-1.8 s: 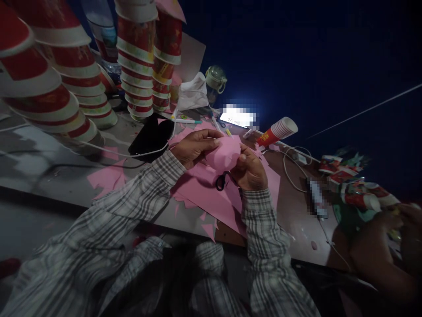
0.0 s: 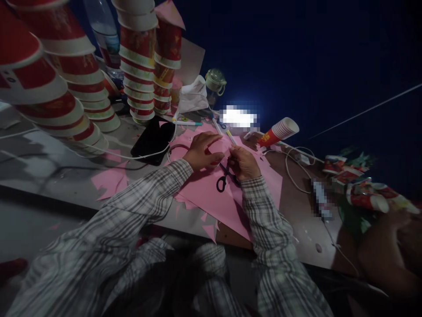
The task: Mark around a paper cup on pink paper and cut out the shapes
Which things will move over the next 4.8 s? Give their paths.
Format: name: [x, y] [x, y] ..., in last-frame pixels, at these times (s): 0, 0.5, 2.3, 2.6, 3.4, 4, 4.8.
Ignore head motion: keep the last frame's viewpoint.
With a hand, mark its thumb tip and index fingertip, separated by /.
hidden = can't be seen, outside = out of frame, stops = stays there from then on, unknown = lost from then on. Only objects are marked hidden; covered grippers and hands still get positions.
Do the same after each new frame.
pink paper cone: [221, 147] [220, 147] [217, 146] [221, 148] [220, 155] [189, 112] [145, 109]
short red paper cup piece: [214, 162] hidden hidden [216, 158] [209, 166] [185, 130] [146, 125]
left hand: [220, 156]/[221, 138] [221, 156]/[222, 138] [217, 161]/[216, 159] [221, 161]/[219, 153] [226, 178]/[221, 160] [197, 140]/[186, 114] unknown
right hand: [226, 146]/[232, 150] [226, 136]/[228, 126] [207, 145]/[213, 136] [246, 139]/[245, 128] [250, 171]/[243, 161] [244, 169]/[238, 162] [245, 169]/[236, 163]

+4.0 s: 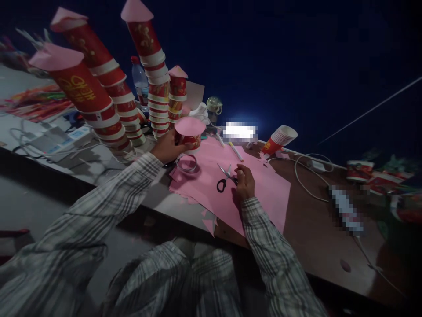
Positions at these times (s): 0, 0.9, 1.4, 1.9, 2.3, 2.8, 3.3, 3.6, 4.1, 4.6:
pink paper cone: [190, 127] [163, 128] [150, 129] [145, 137] stops
short red paper cup piece: [189, 140] [163, 140] [151, 139] [149, 146] stops
red paper cup: hidden hidden hidden hidden hidden hidden hidden [281, 136] [308, 109] [217, 159]
right hand: [239, 170]/[236, 166] [240, 169]/[234, 167] [239, 169]/[234, 168] [239, 169]/[235, 167] [241, 169]/[237, 167] [244, 168]/[243, 167] [285, 141]/[286, 139] [285, 139]/[282, 138] [315, 108]/[310, 116] unknown

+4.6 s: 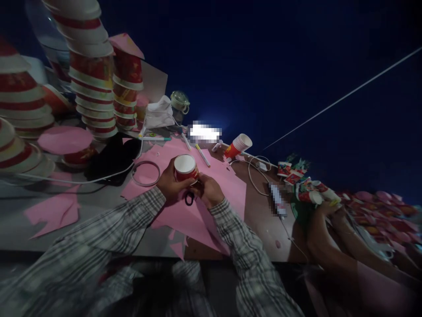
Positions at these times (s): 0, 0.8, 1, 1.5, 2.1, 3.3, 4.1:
red paper cup: [185, 170] [184, 171] [184, 173] [184, 173] [187, 174] [191, 186] [190, 183]
white marker pen: [204, 156] [210, 154] [195, 173] [230, 170] [226, 179] [216, 197] [215, 195]
yellow marker cap: [198, 147] [207, 143] [182, 162] [158, 150] hidden hidden hidden
left hand: [194, 178]/[186, 157] [188, 171]/[179, 149] [182, 163]/[186, 157] [167, 150]/[165, 151] [187, 185]/[188, 165] [194, 182]/[194, 171] [194, 186]/[190, 164]

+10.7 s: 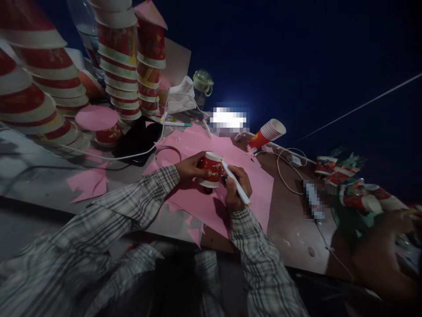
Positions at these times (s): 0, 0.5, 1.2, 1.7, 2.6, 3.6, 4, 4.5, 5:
white marker pen: [236, 184] [236, 185] [235, 187] [237, 184] [237, 185] [242, 177] [236, 185] stops
right hand: [228, 178]/[227, 167] [228, 178]/[226, 168] [227, 180]/[222, 172] [230, 176]/[226, 169] [229, 178]/[224, 170] [242, 173]/[236, 162] [230, 180]/[227, 166] [224, 179]/[223, 169] [227, 178]/[224, 170]

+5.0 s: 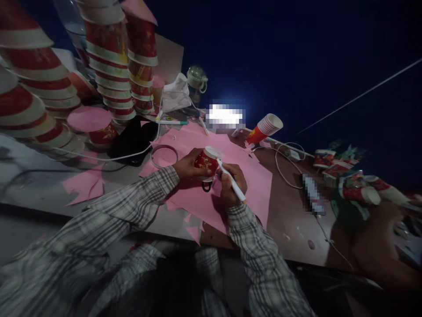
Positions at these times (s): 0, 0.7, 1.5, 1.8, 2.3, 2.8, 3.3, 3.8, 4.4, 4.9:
white marker pen: [231, 181] [235, 183] [235, 180] [237, 181] [235, 178] [234, 179] [235, 180] [238, 182] [236, 181] [241, 175]
right hand: [224, 174]/[221, 167] [226, 174]/[222, 169] [227, 171]/[223, 166] [231, 172]/[226, 166] [230, 172]/[226, 165] [229, 170]/[226, 165] [229, 171]/[224, 167] [230, 173]/[225, 169] [228, 173]/[223, 168] [236, 168]/[232, 163]

